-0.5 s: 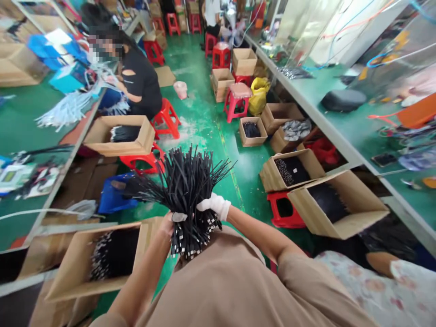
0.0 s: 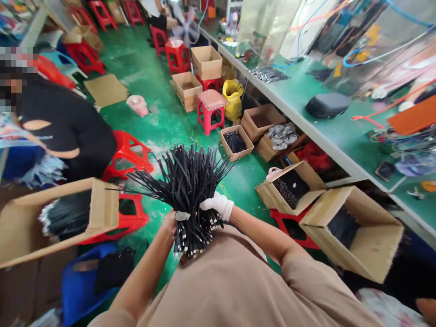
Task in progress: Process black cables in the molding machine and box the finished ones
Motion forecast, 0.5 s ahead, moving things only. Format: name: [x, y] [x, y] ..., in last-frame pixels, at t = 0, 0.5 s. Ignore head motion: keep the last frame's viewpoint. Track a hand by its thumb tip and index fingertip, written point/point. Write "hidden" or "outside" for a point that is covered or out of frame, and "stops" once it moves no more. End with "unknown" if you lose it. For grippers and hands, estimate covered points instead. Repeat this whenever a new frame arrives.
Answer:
large bundle of black cables: [191, 198] [204, 123]
left hand: [186, 220]/[189, 211] [201, 129]/[203, 129]
right hand: [200, 208]/[201, 201] [211, 128]/[210, 127]

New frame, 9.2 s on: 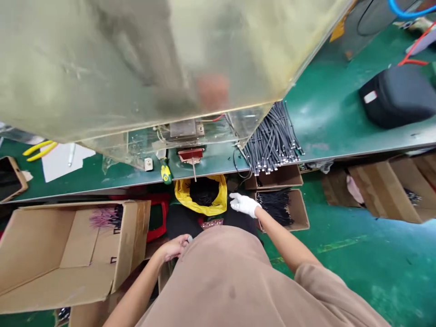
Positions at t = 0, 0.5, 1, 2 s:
left hand: [189, 257]/[190, 246] [196, 251]/[196, 240] [196, 242]/[196, 231] [192, 230]/[190, 224]
right hand: [231, 206]/[230, 196] [246, 185]/[261, 175] [253, 183]/[269, 176] [281, 121]/[281, 122]

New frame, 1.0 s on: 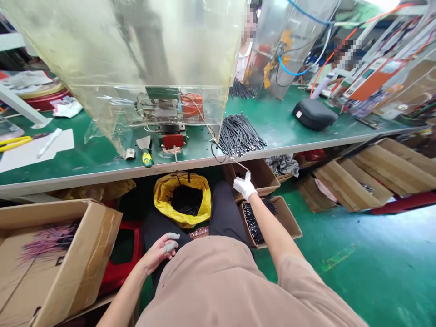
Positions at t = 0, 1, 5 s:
left hand: [176, 243]/[177, 238] [173, 234]/[171, 233] unknown
right hand: [234, 180]/[249, 174] [246, 125]/[246, 127] [205, 159]/[197, 162]

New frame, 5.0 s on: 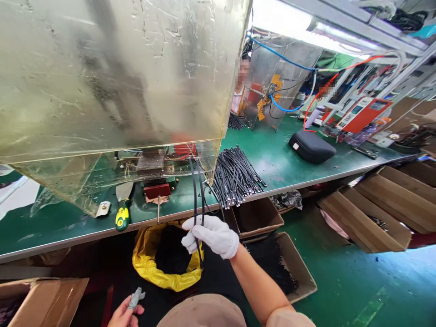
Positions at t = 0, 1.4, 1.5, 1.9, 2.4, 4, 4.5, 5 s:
pair of black cables: [199, 211] [178, 231] [172, 226] [161, 212] [165, 206] [153, 205] [155, 205] [162, 202]
right hand: [193, 229]/[183, 227] [163, 243]/[165, 241] [156, 234]/[158, 232] [141, 202]/[144, 201] [147, 194]/[144, 194] [242, 155]/[244, 155] [226, 180]/[230, 175] [227, 193]/[228, 187]

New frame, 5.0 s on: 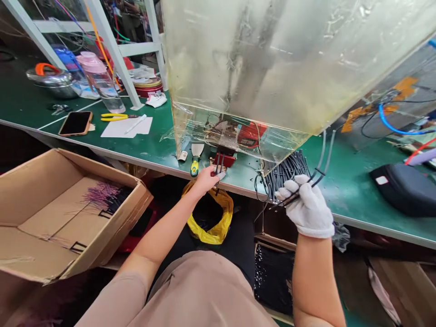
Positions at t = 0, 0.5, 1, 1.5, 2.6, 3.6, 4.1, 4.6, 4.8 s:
pair of black cables: [219, 169] [211, 181] [162, 190] [160, 185] [198, 213] [212, 229] [208, 227] [213, 229] [214, 231]
pair of black cables: [310, 182] [286, 175] [222, 190] [223, 176] [221, 170] stops
left hand: [222, 177]/[220, 176] [210, 193]/[210, 209] [161, 202]/[172, 213] [155, 206]/[167, 219] [193, 234]/[196, 249] [199, 258]/[197, 266] [206, 238]/[202, 250] [208, 247]/[204, 256] [207, 251]/[203, 263]
right hand: [304, 185]/[301, 181] [271, 189]/[267, 182] [219, 194]/[218, 195] [220, 161]/[220, 162] [219, 185]/[201, 200] unknown

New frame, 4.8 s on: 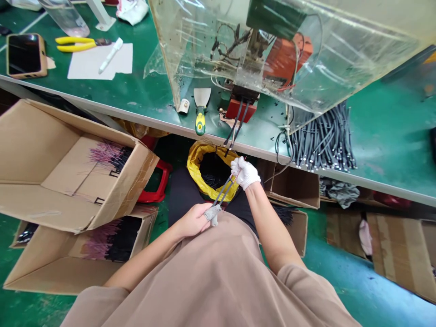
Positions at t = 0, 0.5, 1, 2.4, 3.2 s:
pair of black cables: [223, 193] [160, 165] [226, 123] [172, 203] [187, 182]
pair of black cables: [237, 123] [237, 123] [239, 128] [219, 192] [228, 172]
left hand: [218, 213]/[214, 222] [185, 203]/[183, 192] [248, 132]/[244, 139] [208, 221]/[205, 231] [225, 192]/[223, 201]
right hand: [239, 156]/[235, 160] [227, 174]/[232, 176] [234, 168]/[234, 163] [331, 96]/[306, 111] [249, 171]/[236, 158]

